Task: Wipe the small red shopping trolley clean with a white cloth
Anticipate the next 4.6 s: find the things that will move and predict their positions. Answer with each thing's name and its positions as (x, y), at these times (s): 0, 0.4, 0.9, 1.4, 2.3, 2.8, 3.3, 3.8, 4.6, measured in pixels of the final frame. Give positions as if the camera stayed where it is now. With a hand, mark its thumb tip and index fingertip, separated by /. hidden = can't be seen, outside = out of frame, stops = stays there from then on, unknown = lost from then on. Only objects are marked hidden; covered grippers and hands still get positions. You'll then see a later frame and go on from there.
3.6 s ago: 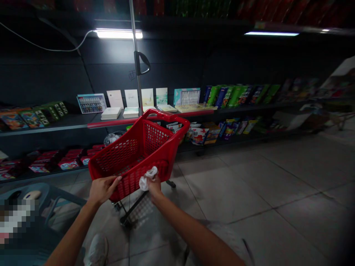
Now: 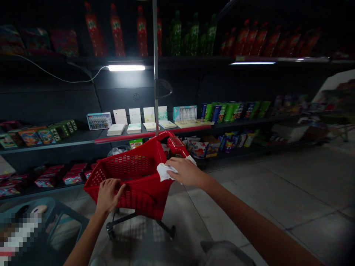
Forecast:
small red shopping trolley: (136, 176) (134, 174) (131, 171) (130, 170) (131, 170) (133, 171) (131, 173) (129, 176) (116, 178)
white cloth: (165, 171) (157, 176) (149, 164) (147, 173) (138, 199) (166, 164) (164, 142) (162, 123) hidden
left hand: (125, 187)/(122, 185) (151, 196)/(146, 177) (150, 192)/(141, 180) (147, 193)/(138, 180) (144, 193)/(137, 178) (135, 196)/(126, 181) unknown
right hand: (168, 171)/(166, 168) (158, 175)/(154, 173) (154, 160)/(151, 162) unknown

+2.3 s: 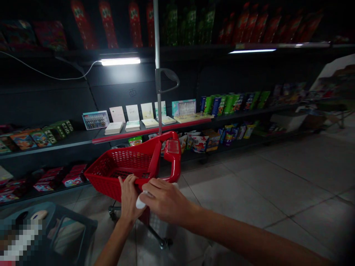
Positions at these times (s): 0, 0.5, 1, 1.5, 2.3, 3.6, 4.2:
small red shopping trolley: (132, 170) (134, 171) (132, 173) (130, 176) (116, 180) (125, 175) (125, 174)
white cloth: (142, 201) (169, 162) (165, 139) (162, 119) hidden (130, 176) (139, 181)
left hand: (148, 193)/(139, 178) (138, 197)/(127, 182) unknown
right hand: (145, 199)/(145, 200) (171, 158)/(164, 156) unknown

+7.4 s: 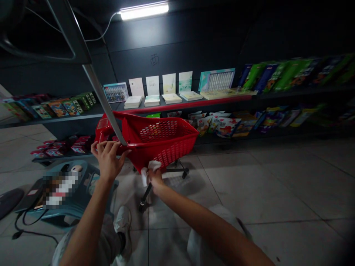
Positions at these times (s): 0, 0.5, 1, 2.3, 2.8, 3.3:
white cloth: hidden hidden (171, 161) hidden (197, 150) hidden
left hand: (127, 150)/(122, 145) (127, 150)/(123, 144) (126, 152)/(121, 145) (118, 150)/(110, 145) (114, 148)/(103, 141) (122, 152)/(97, 143)

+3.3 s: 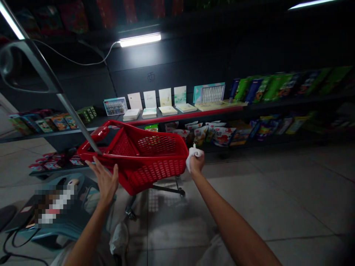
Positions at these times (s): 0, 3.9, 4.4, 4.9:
small red shopping trolley: (141, 155) (134, 161) (138, 165) (150, 172)
left hand: (119, 166)/(95, 157) (131, 175)/(126, 169) (130, 177)/(127, 172) (131, 182)/(130, 177)

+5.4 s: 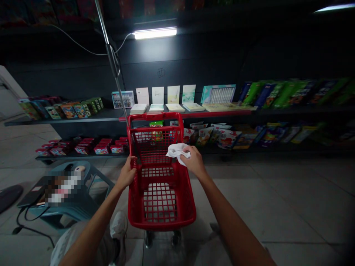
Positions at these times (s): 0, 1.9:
white cloth: (177, 152) (151, 159)
right hand: (183, 155)/(183, 153) (157, 156)/(152, 153)

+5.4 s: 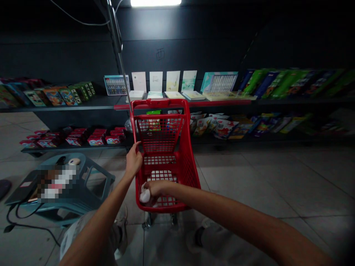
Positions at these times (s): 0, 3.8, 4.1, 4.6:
white cloth: (146, 195) (182, 176) (179, 149) (177, 205)
right hand: (144, 203)/(143, 199) (180, 174)/(177, 170) (179, 145)/(176, 146) (182, 203)/(183, 198)

